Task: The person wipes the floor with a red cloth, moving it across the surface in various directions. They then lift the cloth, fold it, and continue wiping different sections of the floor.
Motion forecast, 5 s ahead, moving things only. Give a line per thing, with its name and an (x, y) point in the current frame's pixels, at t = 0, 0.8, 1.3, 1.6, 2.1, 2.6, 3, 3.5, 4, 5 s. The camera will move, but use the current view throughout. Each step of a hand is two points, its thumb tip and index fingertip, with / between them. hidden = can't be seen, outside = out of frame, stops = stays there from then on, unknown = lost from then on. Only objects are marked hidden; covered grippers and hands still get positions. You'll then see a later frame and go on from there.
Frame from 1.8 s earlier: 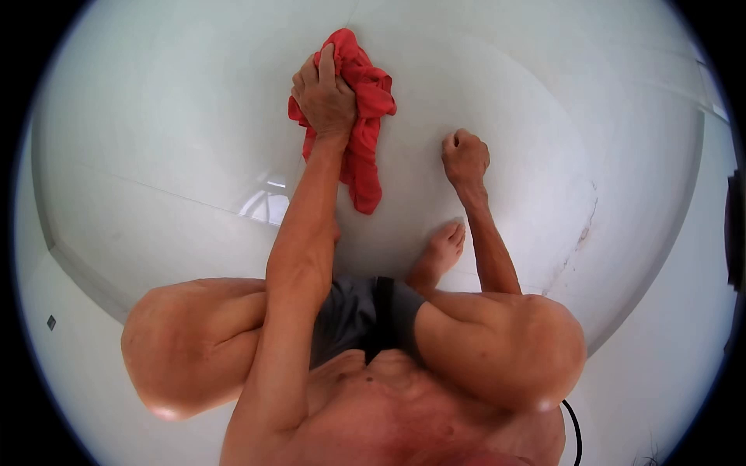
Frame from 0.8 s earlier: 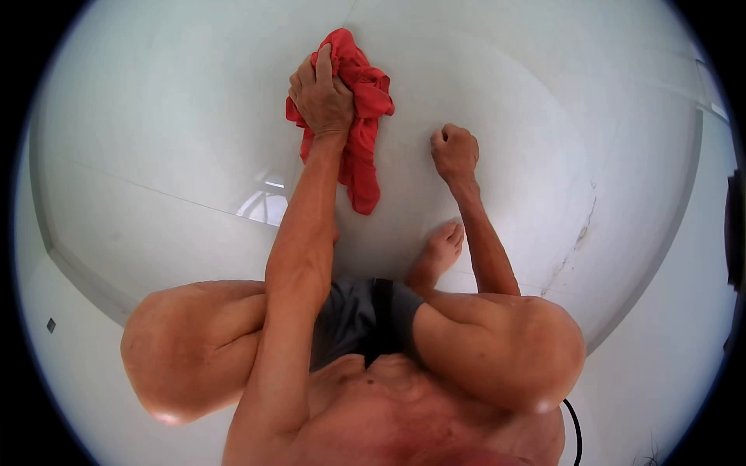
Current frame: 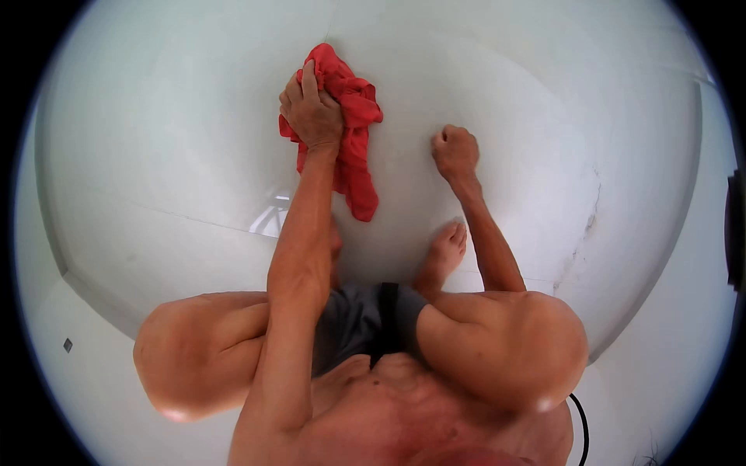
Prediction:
red cloth: (342, 116) (341, 118) (354, 110) (457, 122) (494, 143) (408, 111) (553, 198) (384, 94) (436, 36) (543, 146)
left hand: (316, 87)/(311, 61) (316, 87)/(313, 63) (343, 103)/(324, 83) (459, 111)/(457, 89) (491, 141)/(503, 122) (412, 119)/(397, 98) (555, 213)/(567, 192) (380, 107)/(364, 86) (427, 35)/(416, 20) (539, 156)/(544, 131)
right hand: (435, 136)/(440, 147) (399, 172)/(404, 163) (365, 182)/(366, 143) (454, 177)/(468, 150) (466, 184)/(484, 165) (419, 170)/(423, 137) (523, 225)/(542, 217) (407, 142)/(405, 116) (444, 83)/(451, 65) (536, 188)/(551, 169)

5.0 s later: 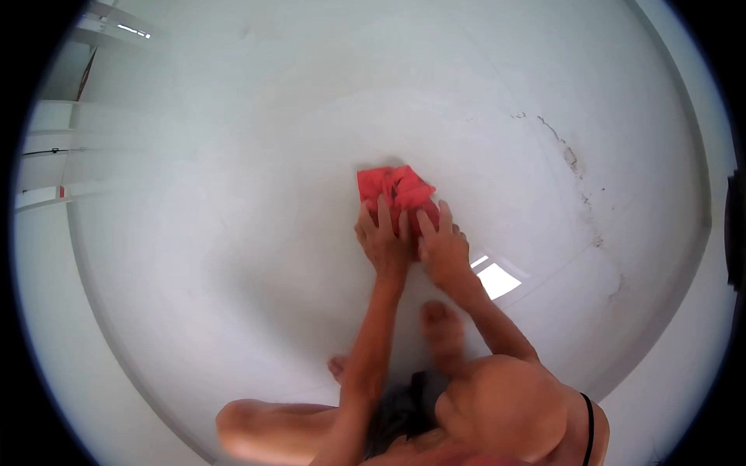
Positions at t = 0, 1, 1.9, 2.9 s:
red cloth: (397, 202) (429, 202) (476, 178) (443, 206)
left hand: (403, 211)/(383, 193) (406, 207)/(398, 189) (463, 196)/(462, 172) (328, 247)/(316, 233)
right hand: (425, 237)/(424, 207) (419, 226)/(421, 198) (464, 200)/(473, 178) (439, 227)/(448, 202)

